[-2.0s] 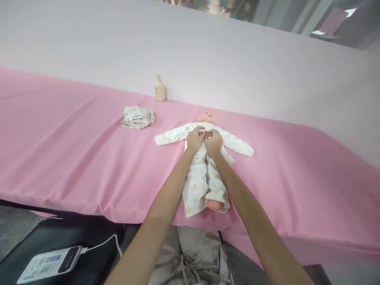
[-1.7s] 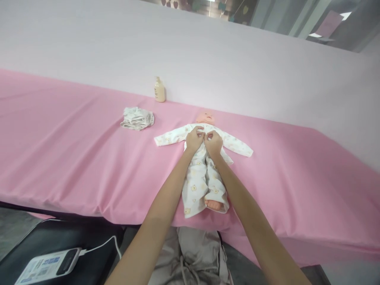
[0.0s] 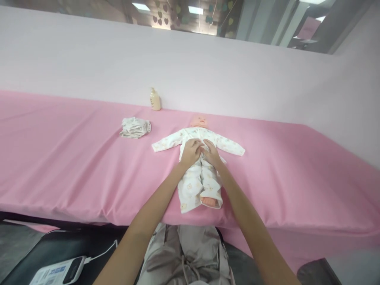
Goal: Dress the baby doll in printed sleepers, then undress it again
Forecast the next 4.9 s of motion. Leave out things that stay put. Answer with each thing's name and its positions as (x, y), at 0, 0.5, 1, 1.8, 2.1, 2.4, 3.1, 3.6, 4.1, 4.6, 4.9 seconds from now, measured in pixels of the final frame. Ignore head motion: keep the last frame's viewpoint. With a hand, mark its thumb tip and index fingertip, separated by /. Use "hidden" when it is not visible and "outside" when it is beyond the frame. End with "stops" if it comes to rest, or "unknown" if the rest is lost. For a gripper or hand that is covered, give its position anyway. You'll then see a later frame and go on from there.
left hand: (201, 148)/(204, 144) (201, 147)/(203, 147) (201, 146)/(203, 144) (201, 147)/(200, 141) (201, 147)/(198, 141) (200, 147)/(199, 144) (201, 147)/(199, 146) (201, 150)/(202, 145) (199, 150)/(200, 146) (194, 145)/(195, 145) (197, 150)/(194, 156)
right hand: (202, 147)/(202, 140) (209, 149)/(209, 149) (206, 147)/(203, 147) (204, 148)/(202, 147) (203, 148)/(203, 148) (204, 148)/(202, 150) (205, 147)/(205, 149) (206, 146)/(202, 149) (205, 151)/(200, 146) (206, 156)/(202, 142) (204, 151)/(202, 144)

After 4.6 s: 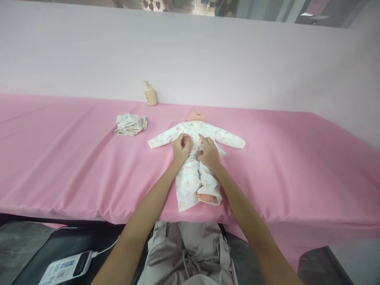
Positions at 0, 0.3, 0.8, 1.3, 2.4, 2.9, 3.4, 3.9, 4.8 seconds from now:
left hand: (190, 140)/(191, 140) (193, 145)/(190, 152) (183, 142)/(181, 148) (178, 138)/(178, 134) (192, 152)/(191, 152) (188, 156)/(189, 154) (189, 157)/(188, 158) (194, 152)/(193, 156) (198, 151)/(191, 159)
right hand: (203, 151)/(199, 136) (201, 146)/(199, 138) (216, 142)/(214, 139) (216, 143)/(215, 142) (216, 143)/(213, 144) stops

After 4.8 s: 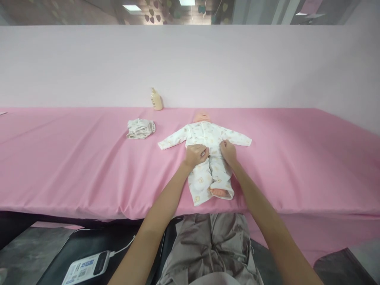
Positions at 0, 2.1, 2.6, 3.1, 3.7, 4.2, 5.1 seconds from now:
right hand: (223, 141)/(220, 144) (223, 141)/(219, 143) (211, 127)/(207, 124) (204, 123)/(203, 123) (205, 122)/(204, 124) (207, 129)/(204, 127) (207, 132)/(206, 133)

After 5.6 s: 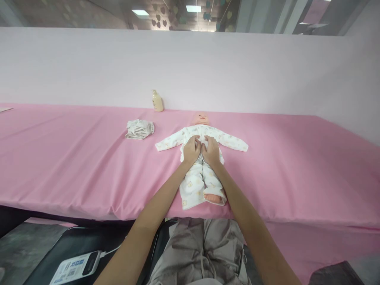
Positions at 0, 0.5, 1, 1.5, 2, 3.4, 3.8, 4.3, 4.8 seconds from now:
printed baby sleeper pants: (202, 180) (202, 180) (202, 180) (202, 180) (202, 180) (202, 180) (198, 186) (202, 199) (205, 218)
left hand: (199, 142)/(201, 138) (199, 147)/(200, 146) (200, 145)/(201, 146) (201, 144)/(202, 146) (198, 145)/(203, 144) (197, 145)/(190, 135) (192, 153)/(192, 151) (194, 177)/(191, 162) (201, 192)/(193, 169)
right hand: (204, 144)/(202, 138) (203, 145)/(202, 146) (205, 145)/(203, 146) (205, 144)/(203, 144) (206, 145)/(203, 143) (204, 138)/(210, 132) (212, 157)/(212, 157) (208, 166)/(211, 158) (206, 182)/(209, 168)

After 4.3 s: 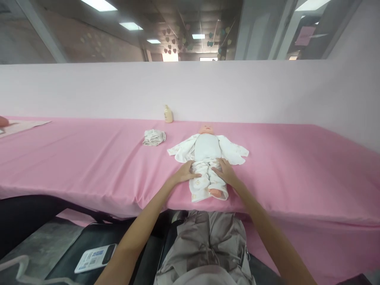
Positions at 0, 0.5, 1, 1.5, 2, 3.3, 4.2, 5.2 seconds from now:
printed baby sleeper pants: (208, 178) (210, 185) (210, 192) (209, 209) outside outside (210, 243) (202, 274)
left hand: (201, 174)/(198, 163) (207, 185)/(200, 168) (206, 194)/(203, 190) (204, 214)/(204, 215) unknown
right hand: (213, 166)/(215, 160) (211, 179)/(213, 168) (213, 193)/(213, 191) (216, 216)/(211, 210) outside/(219, 267) (216, 230)/(232, 241) (227, 225)/(228, 228) (216, 243)/(218, 235)

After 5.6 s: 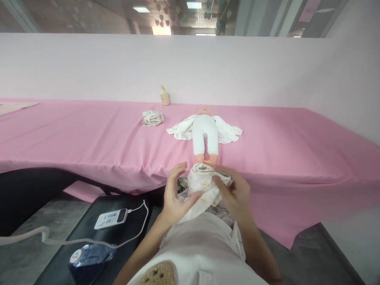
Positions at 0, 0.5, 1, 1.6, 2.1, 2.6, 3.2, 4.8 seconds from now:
printed baby sleeper pants: (203, 188) (202, 164) (222, 156) (204, 189) (146, 132) stops
left hand: (199, 194)/(188, 171) (204, 199)/(200, 179) (211, 200)/(213, 188) (198, 186)/(200, 176) (146, 133)/(138, 127) (161, 129)/(156, 121) (188, 123)/(187, 121) (201, 126)/(200, 122)
right hand: (214, 178)/(212, 172) (217, 128)/(215, 113) (233, 113)/(238, 93) (228, 258)/(204, 224) (234, 254)/(214, 215) (205, 171)/(199, 168) (190, 123)/(190, 119) (199, 119)/(203, 112)

